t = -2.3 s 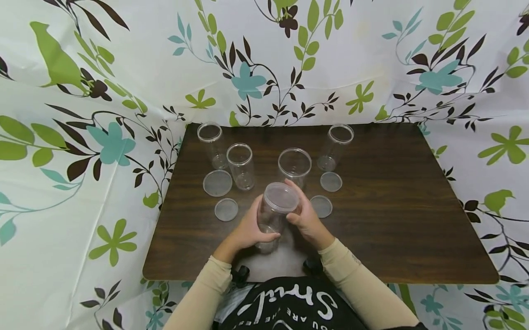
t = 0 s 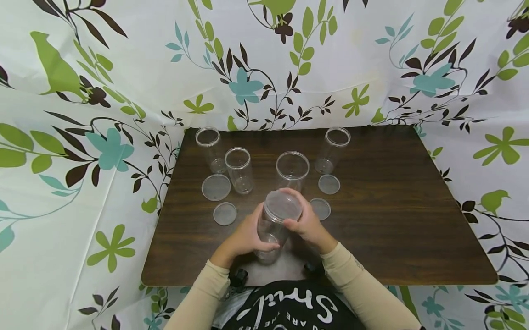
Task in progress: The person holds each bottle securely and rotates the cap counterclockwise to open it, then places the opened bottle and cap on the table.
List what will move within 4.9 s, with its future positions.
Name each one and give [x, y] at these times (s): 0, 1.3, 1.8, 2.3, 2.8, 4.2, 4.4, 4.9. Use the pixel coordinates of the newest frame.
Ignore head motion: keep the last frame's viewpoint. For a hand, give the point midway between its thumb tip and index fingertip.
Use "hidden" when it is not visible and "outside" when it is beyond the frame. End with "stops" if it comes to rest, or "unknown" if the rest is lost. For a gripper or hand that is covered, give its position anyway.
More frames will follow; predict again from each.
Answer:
clear plastic jar: [274, 232] [272, 210] [275, 239] [269, 233] [270, 213] [270, 211] [273, 213] [276, 243]
clear plastic screw lid: [283, 205] [282, 195] [284, 214] [275, 206] [279, 199] [279, 196] [284, 200] [284, 219]
left hand: [274, 226] [270, 211] [276, 234] [268, 225] [267, 215] [269, 212] [271, 214] [277, 240]
right hand: [279, 207] [277, 195] [279, 217] [283, 206] [276, 199] [283, 200] [280, 199] [281, 220]

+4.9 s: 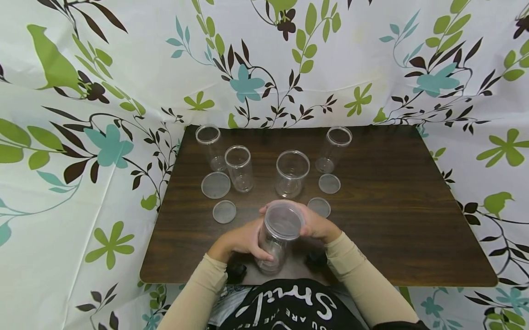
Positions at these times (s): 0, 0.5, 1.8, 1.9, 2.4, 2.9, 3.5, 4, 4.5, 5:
clear plastic jar: [275, 243] [274, 236] [270, 236] [267, 230] [265, 208] [271, 242] [261, 213] [266, 210] [270, 232] [266, 225]
clear plastic screw lid: [284, 219] [280, 211] [276, 209] [272, 201] [272, 191] [279, 215] [268, 193] [275, 195] [278, 211] [286, 192]
left hand: [277, 240] [273, 228] [270, 229] [266, 221] [262, 208] [272, 236] [260, 210] [263, 210] [271, 228] [266, 223]
right hand: [281, 220] [285, 205] [278, 204] [279, 198] [274, 195] [274, 216] [278, 196] [274, 193] [274, 209] [289, 189]

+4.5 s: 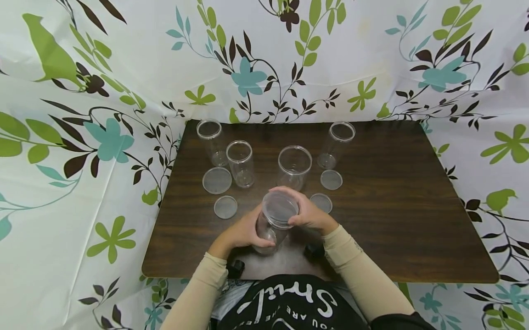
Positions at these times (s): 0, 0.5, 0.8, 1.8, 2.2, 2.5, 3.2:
clear plastic jar: [272, 228] [268, 222] [262, 215] [261, 207] stops
clear plastic screw lid: [280, 207] [288, 188] [296, 191] [306, 188] [323, 183] [348, 175] [354, 197]
left hand: [272, 224] [268, 219] [261, 213] stops
right hand: [276, 205] [292, 186] [302, 185] [310, 181] [327, 180] [353, 179] [356, 200]

